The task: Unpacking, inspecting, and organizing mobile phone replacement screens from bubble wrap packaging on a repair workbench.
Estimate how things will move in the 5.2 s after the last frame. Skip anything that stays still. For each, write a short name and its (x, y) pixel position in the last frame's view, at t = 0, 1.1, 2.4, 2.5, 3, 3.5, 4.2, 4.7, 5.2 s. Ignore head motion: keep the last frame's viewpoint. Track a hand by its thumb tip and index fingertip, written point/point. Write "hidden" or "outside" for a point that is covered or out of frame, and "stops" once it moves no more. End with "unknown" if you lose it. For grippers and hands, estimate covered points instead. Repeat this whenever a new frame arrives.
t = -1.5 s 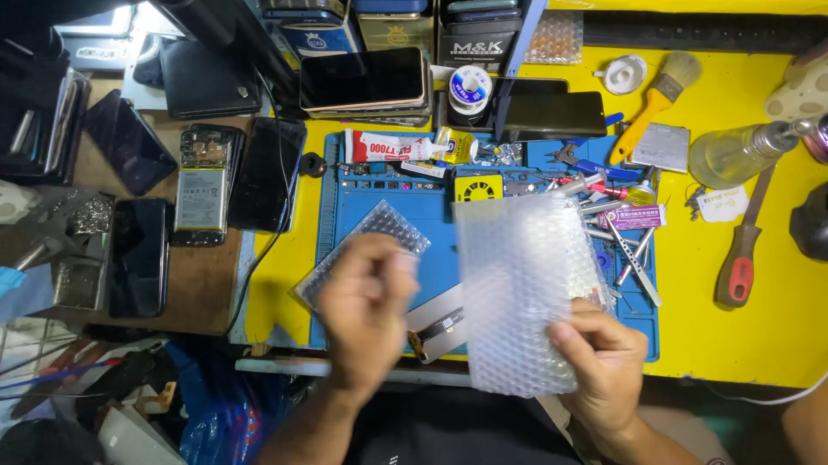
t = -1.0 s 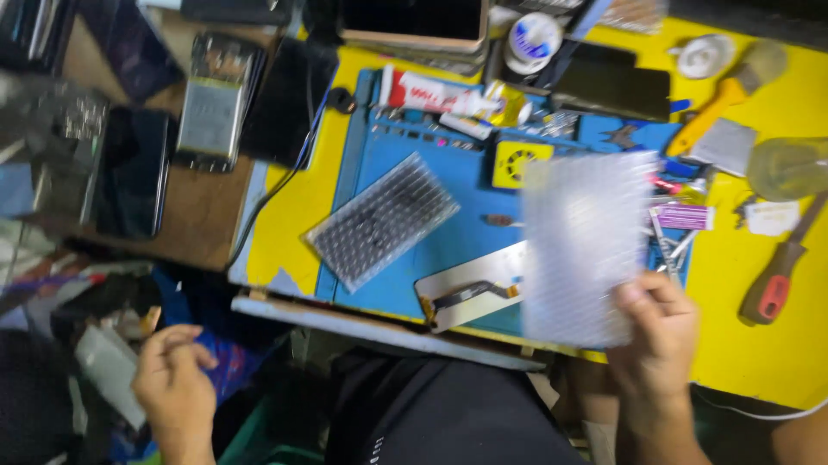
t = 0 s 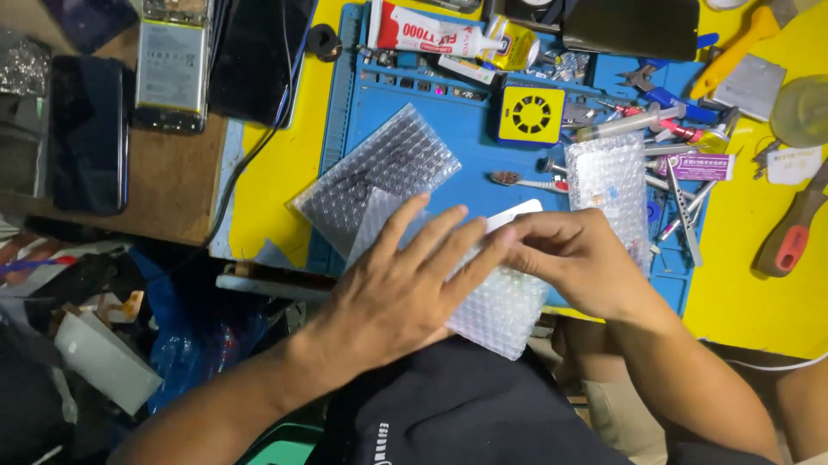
translucent bubble wrap sleeve: (455, 278) (373, 288) (404, 242) (419, 240) (495, 265) (495, 290) (510, 297) (512, 228) (490, 270)
black phone screen with silver back: (512, 214) (486, 268) (509, 249) (507, 244) (551, 191) (520, 232) (534, 249) (551, 208) (534, 213)
left hand: (465, 279)/(507, 232) (392, 356)/(409, 256) (444, 294)/(455, 182) (461, 287)/(462, 177) (498, 254)/(504, 244) (489, 251)/(488, 219) (492, 183)/(492, 187) (551, 313)/(511, 179) (482, 279)/(539, 256)
right hand: (501, 249)/(487, 248) (522, 256)/(516, 247) (529, 230)/(512, 220) (522, 215)/(506, 200) (594, 156)/(606, 123) (550, 202)/(560, 188) (556, 225)/(560, 209) (589, 169)/(600, 145) (629, 159)/(608, 164)

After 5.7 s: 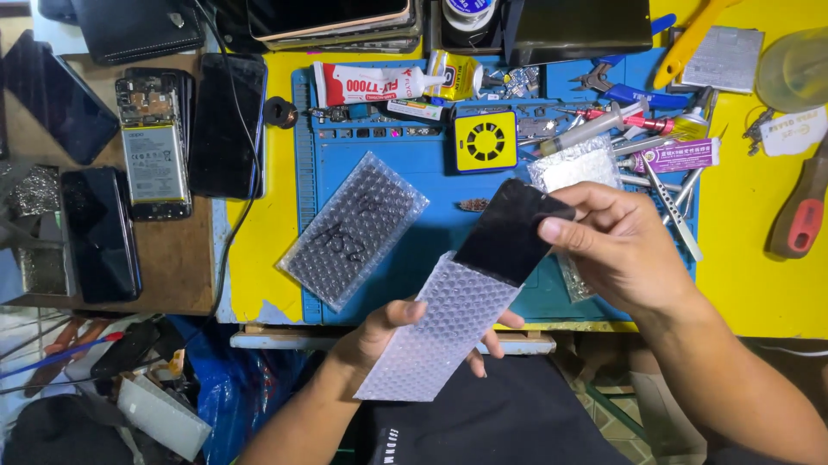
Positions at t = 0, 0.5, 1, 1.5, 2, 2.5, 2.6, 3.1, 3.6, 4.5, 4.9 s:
translucent bubble wrap sleeve: (437, 331) (431, 334) (362, 269) (286, 219) (286, 219) (286, 219) (286, 219) (286, 219) (286, 219) (286, 219) hidden
black phone screen with silver back: (499, 248) (543, 213) (694, 212) (556, 252) (458, 348) (516, 304) (523, 304) (508, 278) (500, 281) stops
bubble-wrapped silver-backed screen: (582, 213) (582, 213) (582, 213) (582, 213) (582, 213) (608, 216) (648, 197) (655, 65) (657, 25) (673, 19) (673, 19)
left hand: (424, 304)/(504, 297) (400, 326)/(485, 325) (393, 326)/(362, 223) (478, 296)/(479, 275) (399, 342)/(398, 354) (460, 300)/(453, 316) (470, 300)/(473, 310) (470, 296)/(478, 281) (437, 297)/(436, 281) unknown
right hand: (545, 231)/(538, 213) (606, 188)/(602, 167) (716, 168)/(708, 134) (626, 264)/(656, 235) (540, 303)/(565, 266) (613, 277)/(648, 197) (660, 251)/(703, 168) (659, 126)/(685, 56) (685, 80)/(687, 21) (641, 138)/(624, 116) (770, 118)/(778, 114)

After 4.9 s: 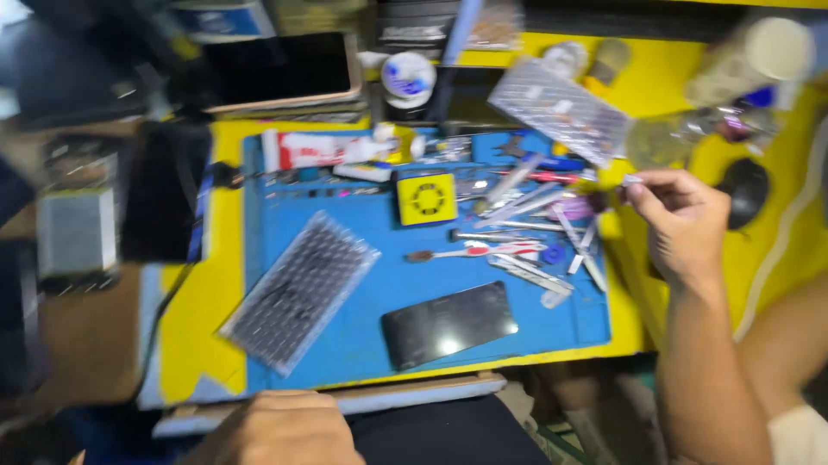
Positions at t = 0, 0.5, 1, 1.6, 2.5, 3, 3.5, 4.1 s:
small white cleaning wipe: (630, 185) (733, 112) (713, 118) (718, 117) (474, 319) (447, 340) (440, 353) (428, 358)
left hand: (290, 443)/(272, 438) (353, 372)/(357, 369) (355, 369)/(357, 366) (368, 359)/(369, 365) (403, 367)/(391, 314) (393, 361)/(382, 326) (381, 355)/(380, 324) (374, 350)/(379, 324)
right hand: (632, 183)/(636, 180) (740, 115)/(744, 109) (714, 127)/(722, 113) (720, 127)/(723, 118) (482, 346)/(471, 320) (460, 368)/(450, 340) (455, 385)/(442, 353) (448, 387)/(433, 358)

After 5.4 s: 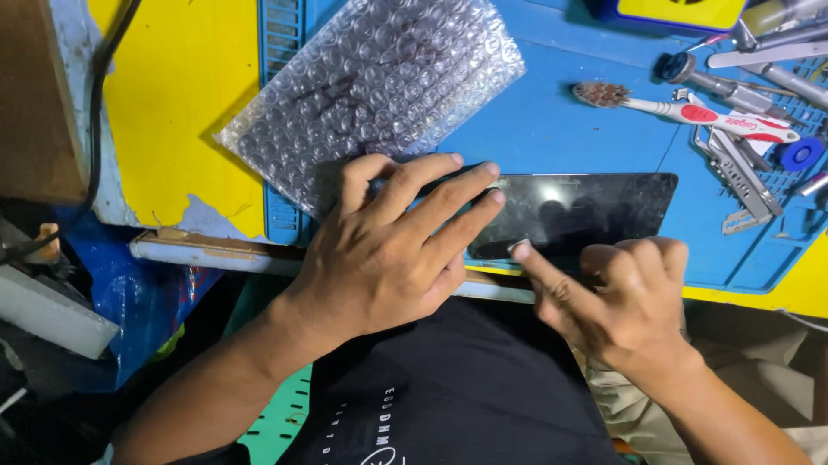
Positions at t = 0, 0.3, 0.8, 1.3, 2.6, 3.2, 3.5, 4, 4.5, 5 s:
small white cleaning wipe: (519, 247) (516, 244) (499, 240) (501, 225) (491, 182) (560, 184) (546, 190) (605, 188) (556, 226) (565, 224)
left hand: (466, 233)/(494, 196) (463, 235)/(492, 196) (458, 233)/(489, 197) (472, 238)/(500, 170) (480, 241)/(461, 225) (492, 249)/(499, 211) (492, 249)/(500, 212) (495, 248)/(502, 211) (493, 249)/(505, 204) (542, 262)/(562, 210)
right hand: (525, 295)/(515, 253) (521, 291)/(512, 251) (513, 276)/(501, 242) (516, 260)/(504, 219) (509, 234)/(503, 186) (571, 230)/(572, 187) (562, 235)/(567, 191) (597, 238)/(596, 198) (566, 261)/(560, 222) (586, 261)/(588, 220)

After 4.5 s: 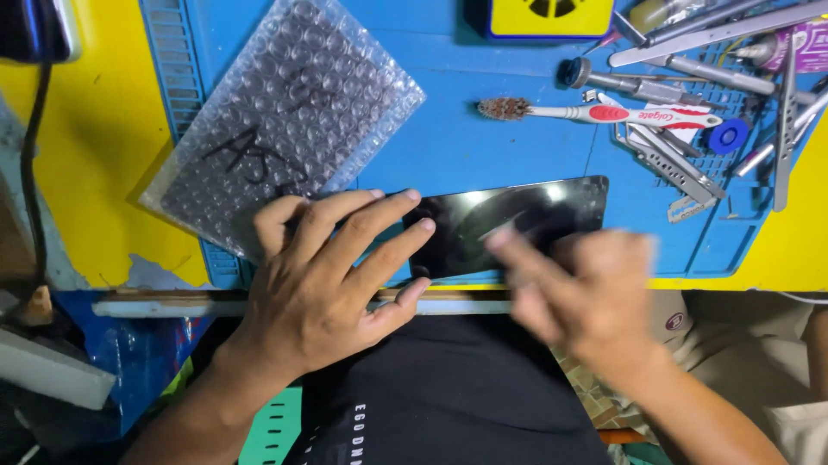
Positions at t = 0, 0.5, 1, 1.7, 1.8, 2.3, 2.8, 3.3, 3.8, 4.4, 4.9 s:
small white cleaning wipe: (497, 235) (506, 232) (581, 224) (584, 251) (595, 235) (586, 238) (598, 200) (596, 216) (596, 196) (579, 198) (575, 191)
left hand: (429, 269)/(426, 227) (481, 275)/(485, 224) (494, 267)/(505, 222) (493, 269)/(504, 224) (494, 271)/(504, 224) (494, 271)/(503, 226) (492, 267)/(505, 223) stops
right hand: (513, 269)/(498, 232) (533, 266)/(525, 227) (579, 268)/(578, 234) (589, 281)/(590, 251) (598, 273)/(600, 242) (594, 273)/(593, 239) (604, 247)/(603, 207) (600, 258)/(605, 218) (604, 237)/(606, 194) (587, 238)/(588, 195) (585, 239)/(591, 193)

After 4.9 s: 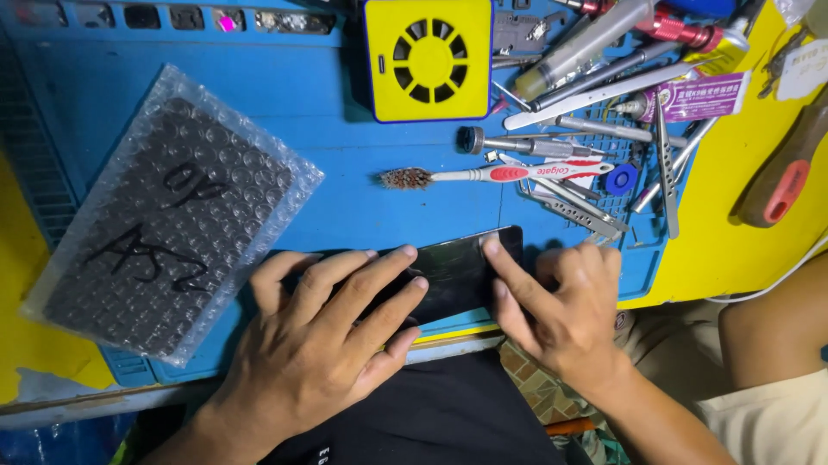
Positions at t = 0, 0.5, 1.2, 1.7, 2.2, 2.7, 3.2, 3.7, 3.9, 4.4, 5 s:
small white cleaning wipe: (489, 240) (496, 233) (452, 257) (493, 278) (457, 305) (468, 267) (466, 291) (407, 315) (492, 251) (383, 311) (381, 300)
left hand: (412, 323)/(417, 286) (412, 322)/(418, 286) (407, 322)/(419, 273) (411, 328)/(418, 274) (411, 324)/(420, 276) (411, 328)/(419, 275) (385, 325)/(413, 274) (378, 324)/(412, 274) (378, 325)/(407, 275) (357, 321)/(393, 272) (341, 316)/(385, 273)
right hand: (504, 283)/(502, 243) (502, 276)/(499, 239) (472, 299)/(462, 263) (501, 313)/(485, 286) (479, 331)/(469, 302) (485, 307)/(474, 277) (473, 333)/(460, 301) (438, 342)/(420, 313) (496, 295)/(486, 266) (420, 340)/(400, 305) (416, 331)/(399, 289)

